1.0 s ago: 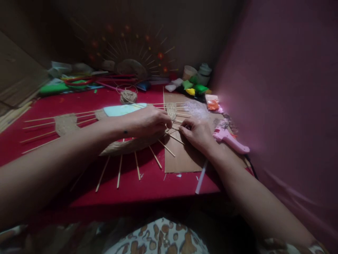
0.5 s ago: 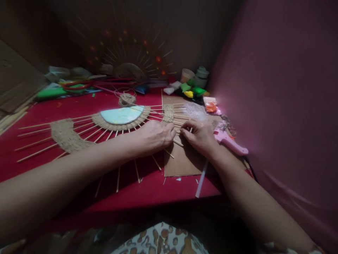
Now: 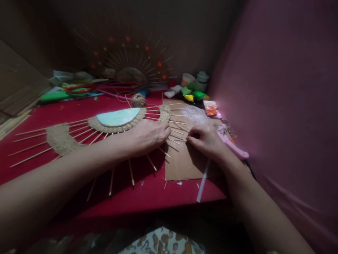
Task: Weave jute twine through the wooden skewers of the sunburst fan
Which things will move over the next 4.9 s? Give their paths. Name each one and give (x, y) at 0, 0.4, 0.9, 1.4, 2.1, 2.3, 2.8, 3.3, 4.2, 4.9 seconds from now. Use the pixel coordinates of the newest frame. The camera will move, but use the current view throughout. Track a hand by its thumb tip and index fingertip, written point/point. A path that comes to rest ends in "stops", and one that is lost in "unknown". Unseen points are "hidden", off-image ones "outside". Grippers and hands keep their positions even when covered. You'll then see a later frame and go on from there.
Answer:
woven sunburst skewer fan with pale blue center: (117, 133) (116, 135) (117, 135) (118, 136) (119, 138) (121, 138) (120, 137) (119, 136) (117, 137) (125, 129)
jute twine strand: (182, 139) (183, 127) (175, 116) (181, 112) (178, 88) (182, 79) (186, 86) (170, 118) (172, 120) (169, 134)
ball of jute twine: (139, 100) (139, 100) (139, 100) (139, 100) (133, 103) (135, 104) (148, 102) stops
left hand: (162, 133)/(161, 136) (163, 136)/(161, 139) (166, 139)/(163, 142) (166, 127)/(166, 129) (165, 130)/(167, 130) (165, 130)/(168, 132) (165, 131)/(167, 132) (167, 127)/(168, 127) (62, 164)/(71, 153) (80, 119)/(86, 118)
right hand: (189, 137)/(188, 139) (188, 123)/(186, 126) (177, 114)/(176, 117) (186, 109)/(183, 113) (174, 69)/(174, 79) (174, 47)/(172, 59) (192, 61)/(187, 65) (177, 124)/(169, 124) (172, 130)/(174, 131) (168, 144)/(167, 147)

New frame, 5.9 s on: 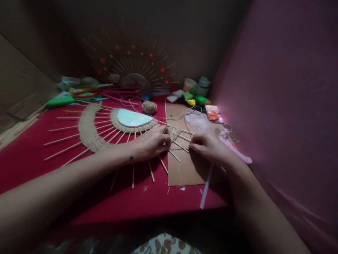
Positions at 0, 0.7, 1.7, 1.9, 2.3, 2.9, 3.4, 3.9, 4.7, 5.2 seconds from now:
jute twine strand: (187, 146) (188, 151) (183, 134) (182, 134) (184, 133) (188, 136) (194, 138) (192, 133) (181, 131) (184, 127)
left hand: (169, 146)/(168, 149) (165, 144)/(172, 141) (169, 148)/(171, 140) (171, 141)/(171, 136) (176, 143)/(174, 147) (177, 142)/(175, 147) (176, 140)/(174, 145) (174, 142)/(175, 146) (180, 135)/(184, 128) (183, 131)/(180, 136)
right hand: (192, 146)/(192, 151) (193, 152)/(193, 158) (187, 131)/(187, 133) (187, 131)/(186, 133) (189, 131)/(187, 133) (192, 133)/(192, 134) (200, 137)/(201, 139) (196, 129)/(196, 132) (184, 128)/(185, 132) (194, 125)/(190, 119)

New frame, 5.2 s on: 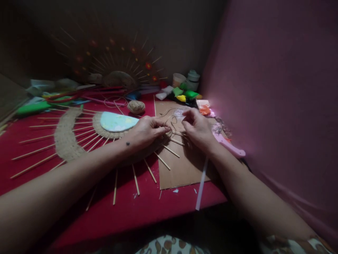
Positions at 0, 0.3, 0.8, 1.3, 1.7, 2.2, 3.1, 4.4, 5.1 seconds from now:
jute twine strand: (174, 126) (172, 127) (172, 131) (180, 140) (187, 147) (168, 140) (158, 145) (153, 148) (155, 157)
left hand: (172, 130)/(170, 135) (172, 129)/(168, 136) (176, 140)/(177, 144) (187, 157)/(189, 167) (195, 165)/(196, 178) (170, 143)/(165, 155) (152, 157)/(155, 156) (147, 155)/(138, 168) (153, 163)/(146, 179)
right hand: (184, 122)/(180, 117) (178, 130)/(170, 131) (174, 135)/(173, 136) (176, 134)/(175, 137) (178, 134)/(175, 136) (175, 134)/(175, 136) (174, 133)/(174, 136) (176, 135)/(170, 136) (165, 155)/(160, 157)

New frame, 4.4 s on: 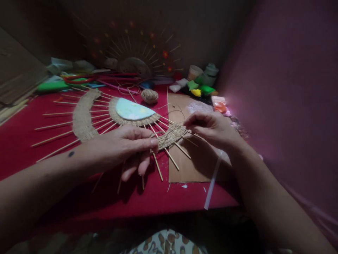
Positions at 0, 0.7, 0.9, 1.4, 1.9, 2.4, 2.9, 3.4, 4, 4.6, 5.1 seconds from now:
jute twine strand: (166, 139) (167, 148) (172, 153) (176, 161) (181, 171) (178, 167) (152, 134) (144, 142) (143, 162) (148, 196) (139, 188)
left hand: (160, 144)/(149, 157) (167, 153)/(158, 169) (172, 173)/(162, 192) (175, 189)/(179, 201) (186, 209)/(191, 218) (187, 197)/(178, 219) (145, 142)/(140, 152) (134, 139)/(132, 150) (132, 161)/(135, 167) (144, 243)/(155, 249) (128, 220)/(139, 219)
right hand: (190, 129)/(184, 129) (177, 148)/(171, 149) (178, 147)/(174, 152) (179, 146)/(178, 151) (180, 147)/(174, 150) (182, 145)/(175, 148) (184, 144)/(178, 143) (176, 146)/(170, 148) (149, 160)/(148, 162) (152, 163)/(150, 170) (152, 166)/(148, 169)

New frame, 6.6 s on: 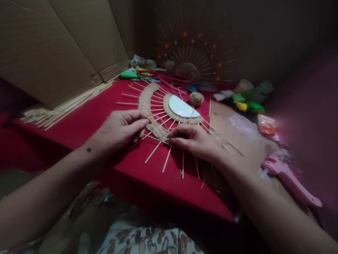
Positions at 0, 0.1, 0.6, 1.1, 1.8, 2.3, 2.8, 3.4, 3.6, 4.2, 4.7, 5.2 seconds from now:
woven sunburst skewer fan with pale blue center: (176, 122) (176, 122) (175, 121) (176, 120) (173, 119) (171, 116) (172, 113) (171, 113) stops
jute twine strand: (156, 138) (156, 139) (138, 133) (136, 137) (137, 139) (139, 139) (140, 140) (168, 139) (169, 140) (167, 138) (161, 139) (160, 139)
left hand: (153, 123)/(151, 127) (152, 123)/(152, 126) (138, 111)/(129, 94) (146, 103)/(147, 97) (172, 92)/(165, 96) (167, 90)/(161, 95) (171, 108)/(168, 111) (161, 145)/(158, 143) (159, 139)/(156, 143) (155, 137)/(155, 142) (153, 138)/(154, 142) (153, 138)/(151, 142)
right hand: (170, 140)/(167, 140) (169, 142)/(167, 142) (169, 144)/(165, 146) (168, 144)/(164, 146) (169, 143)/(166, 146) (174, 141)/(166, 141) (174, 141)/(167, 142) (179, 137)/(174, 135) (180, 129)/(179, 126) (175, 135)/(175, 132) (174, 137)/(169, 140) (170, 136)/(165, 138)

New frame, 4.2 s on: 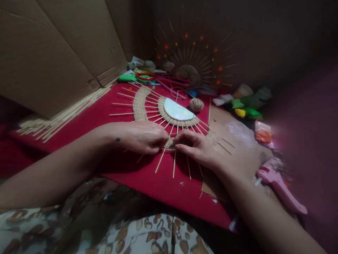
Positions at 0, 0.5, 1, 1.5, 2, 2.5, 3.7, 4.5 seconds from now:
jute twine strand: (168, 149) (162, 150) (161, 150) (157, 165) (158, 171) (156, 144) (142, 136) (128, 150)
left hand: (156, 148)/(156, 153) (154, 149)/(155, 152) (154, 149)/(152, 153) (150, 169)/(146, 174) (145, 176)/(137, 185) (145, 137)/(140, 141) (140, 136)/(139, 138) (118, 155)/(118, 156)
right hand: (176, 146)/(175, 143) (175, 148)/(170, 151) (171, 147)/(166, 150) (165, 156)/(165, 156) (165, 154)/(164, 155) (172, 145)/(168, 145) (150, 136)/(143, 140) (142, 138)/(142, 141)

